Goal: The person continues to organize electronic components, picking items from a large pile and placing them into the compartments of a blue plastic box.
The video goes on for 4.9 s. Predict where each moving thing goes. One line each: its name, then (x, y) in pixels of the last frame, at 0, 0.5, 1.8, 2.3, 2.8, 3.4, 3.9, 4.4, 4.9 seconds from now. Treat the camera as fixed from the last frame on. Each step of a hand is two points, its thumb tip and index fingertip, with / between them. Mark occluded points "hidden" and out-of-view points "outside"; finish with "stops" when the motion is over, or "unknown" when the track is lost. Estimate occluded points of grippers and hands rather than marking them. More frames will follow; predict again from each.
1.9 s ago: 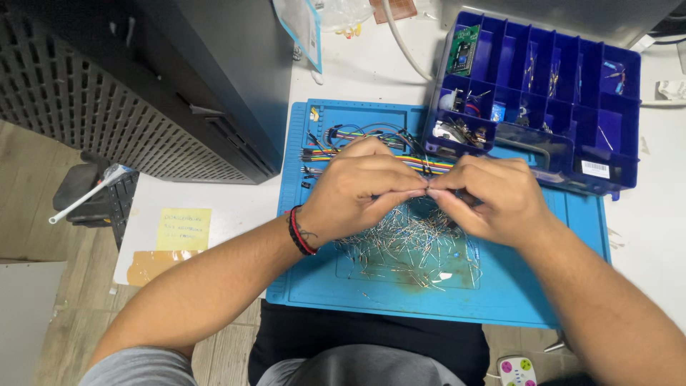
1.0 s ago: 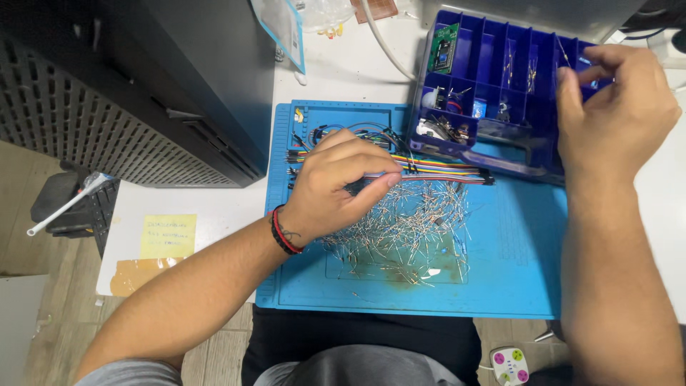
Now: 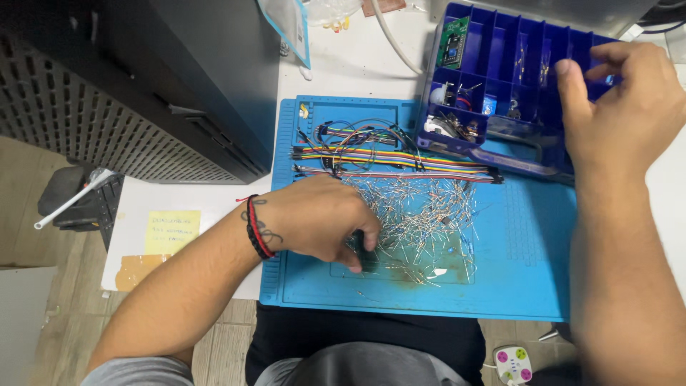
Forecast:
blue jumper wire: hidden hidden hidden hidden (392, 132) (447, 137) (375, 159) (432, 219) (395, 156)
left hand: (355, 272)/(365, 247) (354, 315)/(356, 276) (368, 153)/(345, 154) (369, 133)/(363, 136) (373, 135)/(377, 128) (376, 172)/(390, 186) (352, 120)/(368, 108) (420, 228)/(429, 229) (393, 158)/(407, 148)
right hand: (567, 62)/(597, 56) (527, 92)/(529, 101) (447, 151)/(453, 156) (440, 159)/(446, 153) (414, 179)/(406, 157) (522, 121)/(502, 116) (397, 235)/(399, 231) (501, 188)/(497, 191) (409, 189)/(409, 191)

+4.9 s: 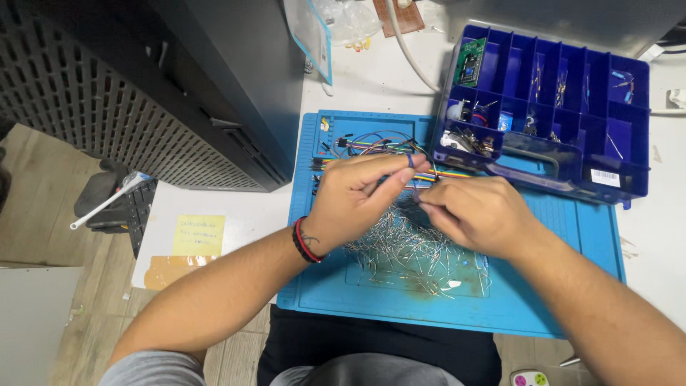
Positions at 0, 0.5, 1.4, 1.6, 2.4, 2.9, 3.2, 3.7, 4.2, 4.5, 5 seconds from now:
blue jumper wire: (412, 169) (431, 197) (437, 196) (436, 195) (435, 193) (432, 191) (429, 183) stops
left hand: (409, 171)/(424, 161) (420, 200)/(434, 200) (423, 203)/(437, 192) (424, 204)/(436, 188) (425, 196)/(433, 184) (418, 194)/(425, 181) (418, 190)/(422, 174) (421, 187)/(426, 175) (423, 187)/(428, 177) (418, 181)/(423, 171) (421, 181)/(430, 168)
right hand: (424, 201)/(424, 203) (433, 194)/(432, 189) (434, 199)/(441, 193) (435, 197)/(443, 190) (439, 196)/(443, 188) (432, 196)/(437, 210) (437, 181)/(431, 177) (437, 176)/(431, 181) (434, 177)/(433, 173) (434, 177)/(431, 173) (433, 189)/(436, 173)

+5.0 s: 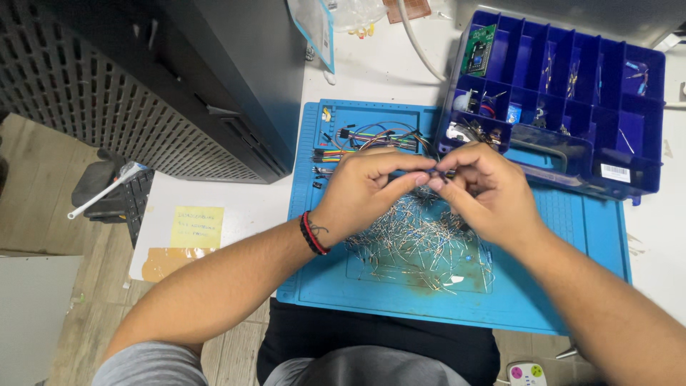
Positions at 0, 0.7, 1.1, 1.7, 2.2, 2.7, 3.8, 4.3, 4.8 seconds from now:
blue jumper wire: (435, 173) (492, 121) (506, 99) (494, 102) (487, 102) hidden (487, 107) stops
gray-brown jumper wire: hidden hidden hidden hidden hidden (391, 135) (445, 145) (422, 136) (422, 149)
left hand: (426, 174)/(435, 161) (422, 171)/(429, 146) (414, 164)/(421, 140) (413, 165)/(421, 147) (403, 155)/(411, 136) (389, 155)/(383, 138) (420, 182)/(436, 162) (391, 151)/(405, 134) (410, 153)/(425, 137)
right hand: (437, 182)/(441, 166) (509, 109)/(505, 107) (519, 91)/(516, 85) (503, 96)/(502, 89) (498, 108)/(495, 92) (492, 97)/(493, 94) (486, 123)/(480, 121) (458, 130)/(451, 129) (448, 190)/(447, 193)

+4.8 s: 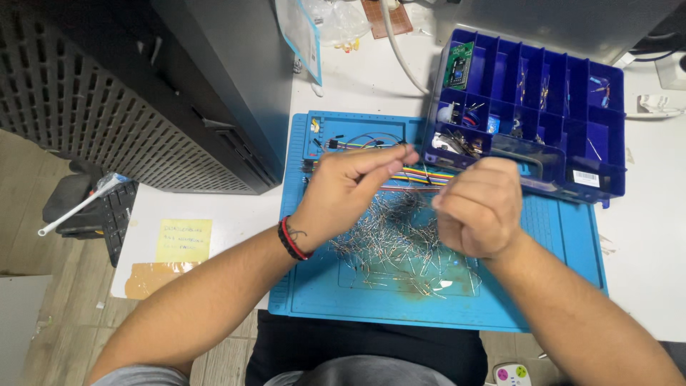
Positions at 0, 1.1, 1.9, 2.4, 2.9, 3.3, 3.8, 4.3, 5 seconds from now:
gray-brown jumper wire: (411, 159) (409, 164) (413, 173) (409, 166) (409, 168) (409, 168) (412, 173) (412, 169) (479, 114)
left hand: (399, 163)/(413, 148) (404, 182)/(422, 169) (405, 178)/(415, 171) (404, 176)/(412, 171) (402, 174)/(407, 164) (401, 175)/(408, 164) (402, 169)/(413, 160) (401, 172)/(412, 164) (404, 174)/(407, 157)
right hand: (436, 198)/(435, 201) (412, 170)/(415, 161) (423, 172)/(424, 163) (416, 167)/(409, 162) (421, 166)/(414, 169) (420, 165)/(418, 163) (408, 186)/(423, 162) (419, 164)/(420, 163) (490, 106)/(491, 100)

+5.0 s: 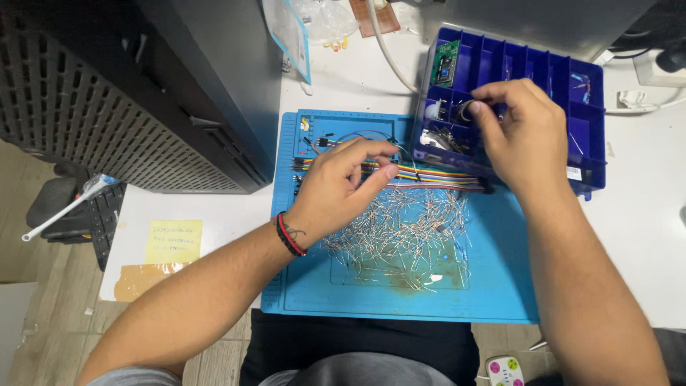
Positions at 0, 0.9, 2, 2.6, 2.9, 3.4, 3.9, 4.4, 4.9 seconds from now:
small black component: (441, 227) (441, 227) (441, 227) (440, 228) (439, 231) (500, 200) hidden hidden hidden
left hand: (392, 170)/(395, 154) (384, 163)/(392, 148) (360, 147)/(362, 139) (417, 246)/(418, 212) (415, 291)/(425, 242) (415, 274)/(412, 243) (417, 239)/(396, 226) (416, 232)/(385, 227) (416, 228)/(401, 223)
right hand: (475, 103)/(476, 97) (458, 122)/(457, 107) (364, 322)/(375, 284) (438, 238)/(441, 223) (439, 238)/(441, 231) (503, 207)/(507, 205) (511, 151)/(522, 133) (473, 210)/(472, 197) (473, 200)/(470, 193)

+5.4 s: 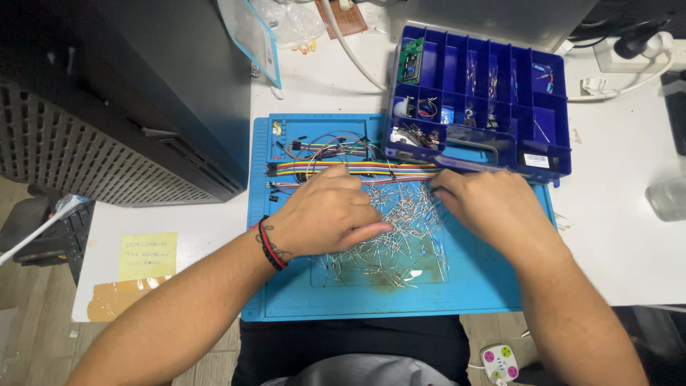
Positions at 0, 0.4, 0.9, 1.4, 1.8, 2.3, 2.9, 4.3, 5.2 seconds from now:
tiny component with wire leads: (432, 192) (432, 192) (437, 195) (429, 196) (450, 187) (526, 113) hidden hidden hidden
left hand: (389, 228)/(375, 223) (389, 229)/(375, 224) (389, 228)/(375, 223) (389, 229)/(376, 224) (389, 230)/(375, 225) (389, 233)/(365, 229) (388, 232)/(363, 226) (381, 223)/(377, 185) (387, 225)/(368, 186)
right hand: (447, 195)/(441, 182) (442, 199)/(440, 195) (443, 203)/(449, 194) (440, 203)/(442, 196) (454, 192)/(461, 184) (534, 114)/(528, 119) (482, 156)/(478, 151) (429, 201)/(424, 188) (409, 209)/(406, 186)

